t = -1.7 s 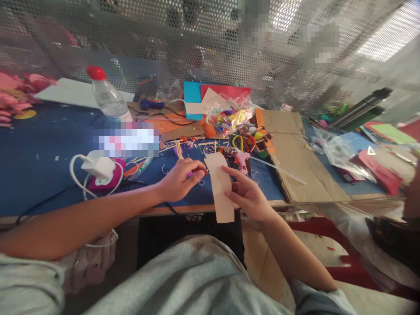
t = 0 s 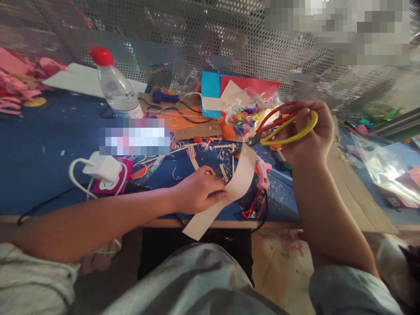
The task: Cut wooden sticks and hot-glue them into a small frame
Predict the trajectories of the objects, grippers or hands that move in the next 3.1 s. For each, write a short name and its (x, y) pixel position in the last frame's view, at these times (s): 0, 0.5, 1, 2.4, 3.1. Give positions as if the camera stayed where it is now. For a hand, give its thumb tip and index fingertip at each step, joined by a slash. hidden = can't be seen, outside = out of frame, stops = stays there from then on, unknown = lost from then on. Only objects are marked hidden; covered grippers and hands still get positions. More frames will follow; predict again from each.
beige paper strip: (224, 196) (208, 186) (229, 183) (227, 166) (222, 159)
scissors with red and yellow handles: (277, 128) (264, 123) (261, 123) (257, 138) (256, 142)
left hand: (228, 195)/(215, 200) (217, 172)/(206, 182) (226, 185)/(225, 183) (226, 162)/(212, 172) (217, 155)/(207, 165)
right hand: (297, 111)/(296, 106) (294, 129)/(285, 106) (272, 133)/(267, 128) (257, 151)/(253, 151) (251, 153)/(251, 141)

